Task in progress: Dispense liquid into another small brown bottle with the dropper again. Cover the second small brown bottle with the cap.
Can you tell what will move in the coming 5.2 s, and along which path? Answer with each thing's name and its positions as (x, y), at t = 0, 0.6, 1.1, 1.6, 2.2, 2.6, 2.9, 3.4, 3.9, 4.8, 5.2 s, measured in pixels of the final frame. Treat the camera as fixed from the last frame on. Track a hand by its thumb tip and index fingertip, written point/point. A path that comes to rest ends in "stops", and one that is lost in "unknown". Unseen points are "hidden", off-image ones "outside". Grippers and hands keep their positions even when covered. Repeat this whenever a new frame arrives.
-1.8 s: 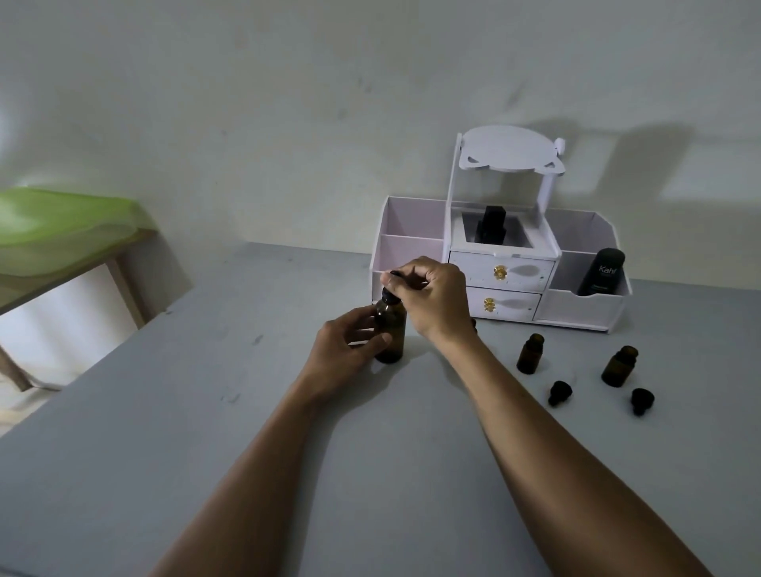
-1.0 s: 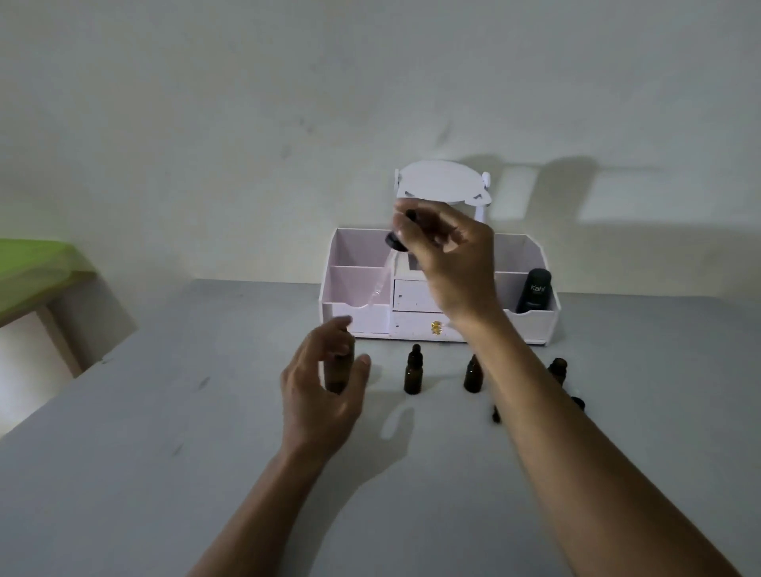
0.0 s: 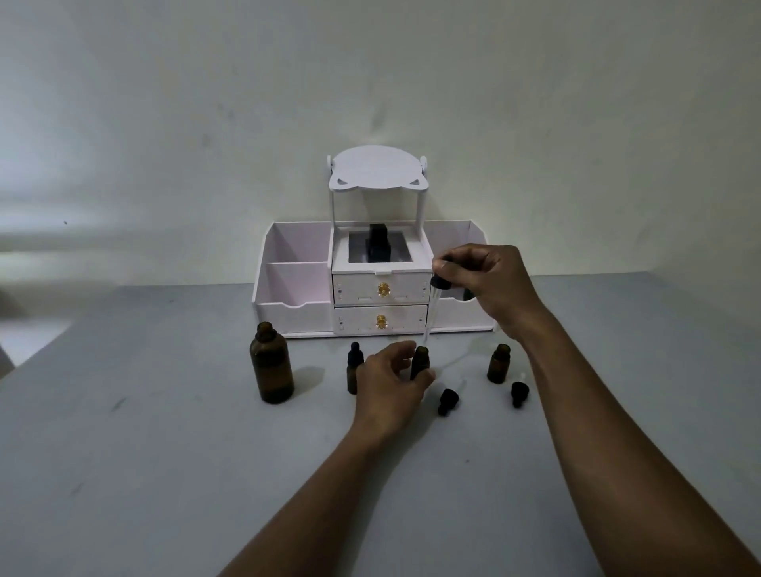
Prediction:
large black dropper cap with glass pipette: (442, 280) (438, 296) (438, 264) (329, 247) (267, 286) (266, 325) stops
small black dropper cap: (448, 401) (448, 401) (448, 401) (448, 401) (448, 401) (448, 401) (448, 401) (455, 365) (431, 337) (424, 351) (425, 352)
left hand: (433, 371)/(414, 341) (423, 371)/(418, 345) (430, 396)/(401, 344) (246, 358)/(206, 321) (274, 380)/(263, 340) (269, 374)/(237, 323) (287, 374)/(281, 347) (420, 388)/(394, 354) (428, 373)/(425, 347) (426, 376)/(428, 352) (425, 377)/(428, 354)
right hand: (438, 264)/(434, 259) (431, 284)/(437, 287) (435, 248)/(433, 241) (333, 240)/(340, 223) (263, 275)/(261, 254) (273, 315)/(276, 280) (429, 372)/(402, 361) (451, 369)/(445, 359) (430, 334)/(432, 325) (426, 343)/(427, 325) (425, 345)/(426, 334)

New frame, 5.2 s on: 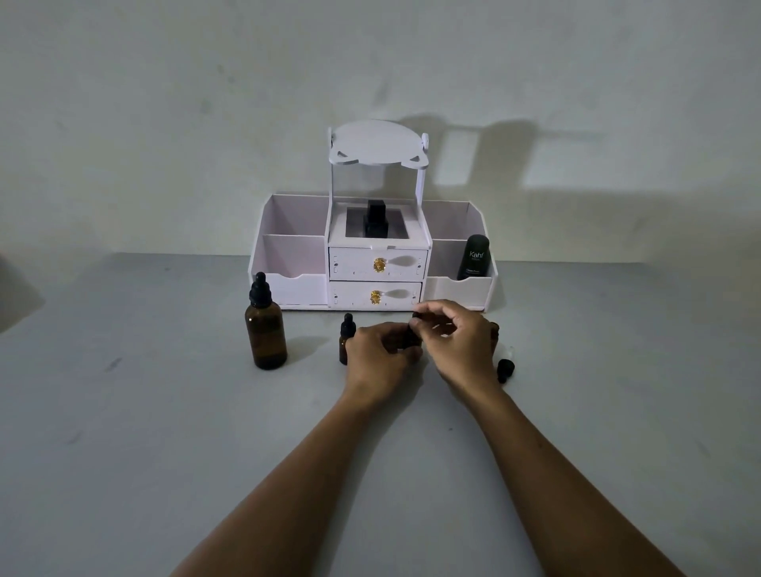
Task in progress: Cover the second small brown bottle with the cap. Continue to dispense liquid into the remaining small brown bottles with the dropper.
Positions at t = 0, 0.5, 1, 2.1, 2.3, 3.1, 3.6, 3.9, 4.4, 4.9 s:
large black dropper cap with glass pipette: (260, 292) (260, 292) (260, 292) (256, 292) (255, 263) (546, 259) (554, 280) (541, 283) (529, 288) (534, 281)
left hand: (414, 349)/(418, 327) (416, 352)/(418, 327) (351, 345)/(345, 310) (262, 338)/(256, 307) (264, 339)/(255, 304) (485, 369)/(476, 328) (497, 341)/(473, 309) (498, 344)/(481, 316) (487, 345)/(489, 328) (486, 345)/(486, 325)
right hand: (416, 318)/(417, 307) (415, 319)/(418, 307) (387, 288)/(386, 271) (243, 274)/(250, 276) (240, 244)/(250, 252) (552, 243)/(556, 240) (568, 267)/(569, 264) (553, 270)/(553, 266) (537, 269)/(539, 279) (541, 263)/(543, 263)

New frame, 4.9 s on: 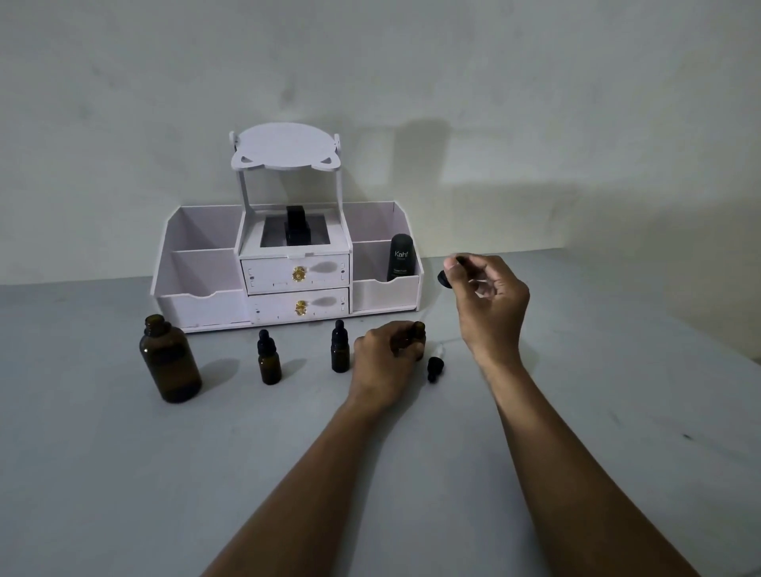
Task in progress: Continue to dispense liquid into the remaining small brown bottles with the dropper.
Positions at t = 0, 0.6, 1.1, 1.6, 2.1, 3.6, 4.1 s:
large black dropper cap with glass pipette: (448, 277) (332, 218) (163, 247) (156, 246) (132, 278) (131, 282) (302, 188)
left hand: (415, 346)/(414, 325) (276, 341)/(270, 311) (136, 363)/(124, 321) (159, 374)/(157, 329) (164, 371)/(166, 333) (165, 374)/(162, 336) (168, 357)/(146, 320)
right hand: (452, 259)/(454, 259) (339, 211)/(351, 204) (171, 233)/(177, 229) (169, 233)/(171, 225) (132, 263)/(136, 258) (127, 266)/(135, 273) (306, 173)/(305, 165)

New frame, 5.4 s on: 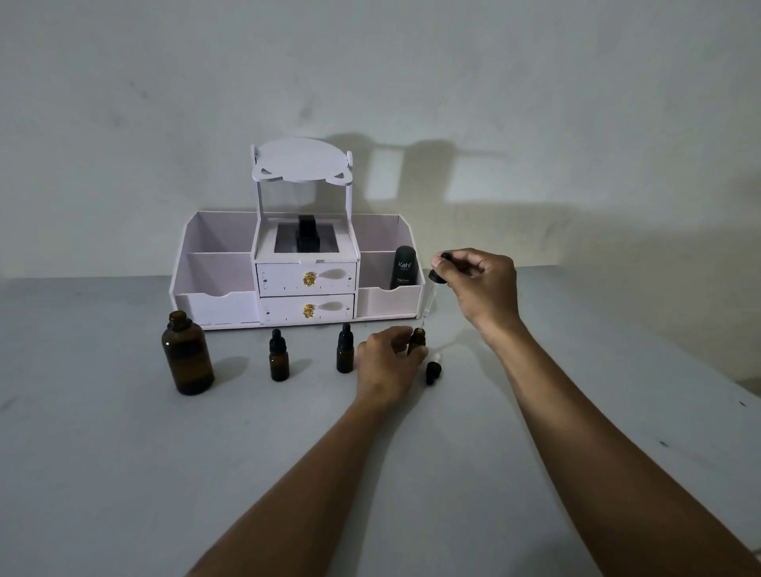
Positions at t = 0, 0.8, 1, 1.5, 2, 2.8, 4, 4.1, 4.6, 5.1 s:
large black dropper cap with glass pipette: (439, 274) (436, 280) (430, 267) (291, 234) (191, 245) (170, 318) (215, 174) (263, 169) (451, 242) (451, 269)
left hand: (425, 346)/(412, 329) (420, 350)/(416, 333) (425, 353)/(404, 322) (222, 355)/(218, 333) (174, 365)/(147, 324) (190, 363)/(187, 333) (176, 341)/(146, 312) (218, 339)/(204, 320) (425, 347)/(412, 323) (434, 350)/(411, 322)
right hand: (436, 261)/(438, 261) (432, 266)/(435, 268) (427, 251)/(430, 255) (289, 213)/(294, 224) (199, 227)/(196, 233) (162, 302)/(170, 302) (216, 150)/(219, 153) (263, 144)/(260, 148) (446, 225)/(447, 229) (448, 253)/(447, 255)

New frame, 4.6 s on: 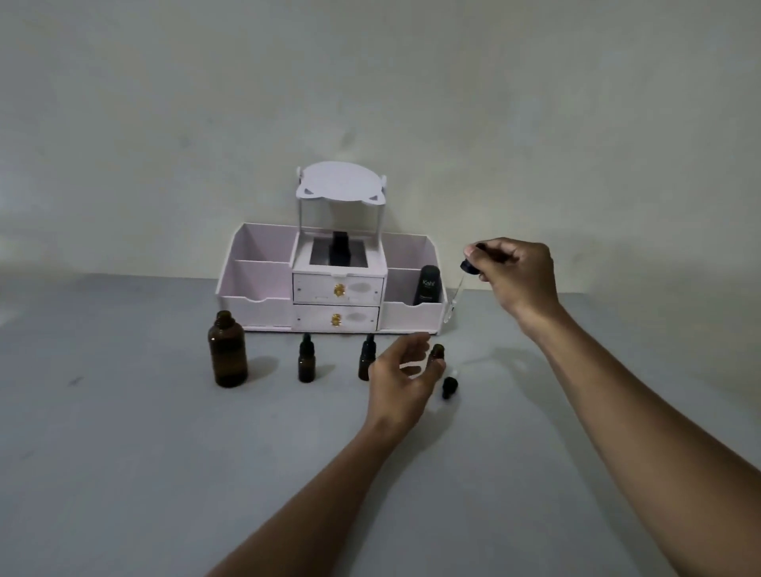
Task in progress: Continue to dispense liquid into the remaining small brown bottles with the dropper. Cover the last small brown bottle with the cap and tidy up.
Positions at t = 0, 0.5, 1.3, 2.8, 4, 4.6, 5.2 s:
large black dropper cap with glass pipette: (472, 264) (470, 289) (457, 299) (271, 254) (224, 312) stops
small black dropper cap: (449, 387) (449, 387) (449, 387) (449, 387) (449, 387) (449, 387) (490, 332)
left hand: (442, 361)/(431, 337) (451, 365)/(431, 337) (438, 367)/(437, 350) (221, 352)/(192, 310) (225, 360)/(219, 325) (386, 407)/(383, 372) (445, 364)/(420, 337)
right hand: (468, 248)/(469, 253) (469, 274)/(468, 276) (455, 286)/(457, 290) (272, 239)/(268, 241) (226, 314)/(228, 278) (474, 402)/(449, 380) (492, 330)/(493, 322)

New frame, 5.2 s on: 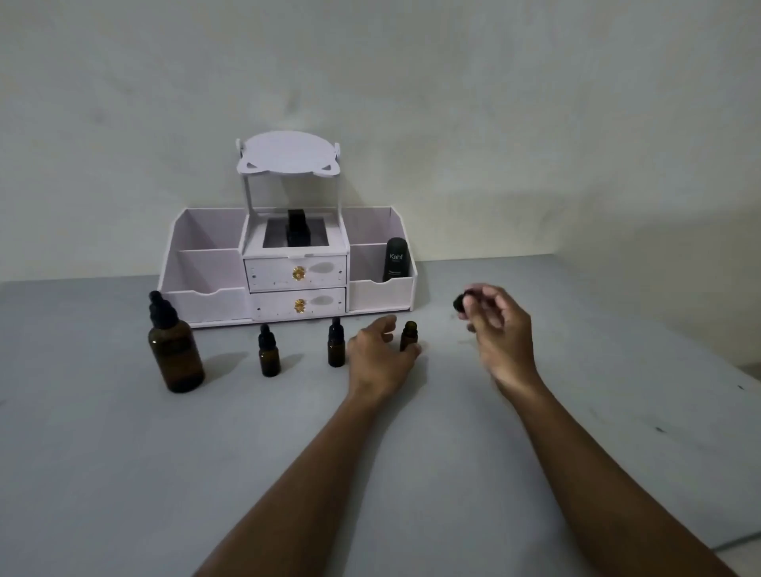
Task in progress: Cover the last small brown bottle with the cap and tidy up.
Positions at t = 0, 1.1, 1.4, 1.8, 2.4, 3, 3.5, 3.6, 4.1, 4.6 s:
small black dropper cap: (464, 302) (409, 323) stops
left hand: (420, 341)/(392, 316) (412, 347)/(411, 331) (412, 348)/(411, 331) (412, 346)/(410, 330) (411, 347)/(413, 335) (415, 368)/(385, 329) (137, 344)/(87, 320) (131, 351)/(79, 323) (173, 369)/(171, 335) (176, 369)/(169, 332)
right hand: (465, 300)/(465, 292) (413, 316)/(413, 302) (407, 319)/(411, 300) (409, 320)/(413, 306) (404, 322)/(410, 306) (411, 311)/(433, 280) (205, 311)/(197, 288) (164, 307)/(155, 274) (134, 308)/(148, 290) (135, 321)/(149, 293)

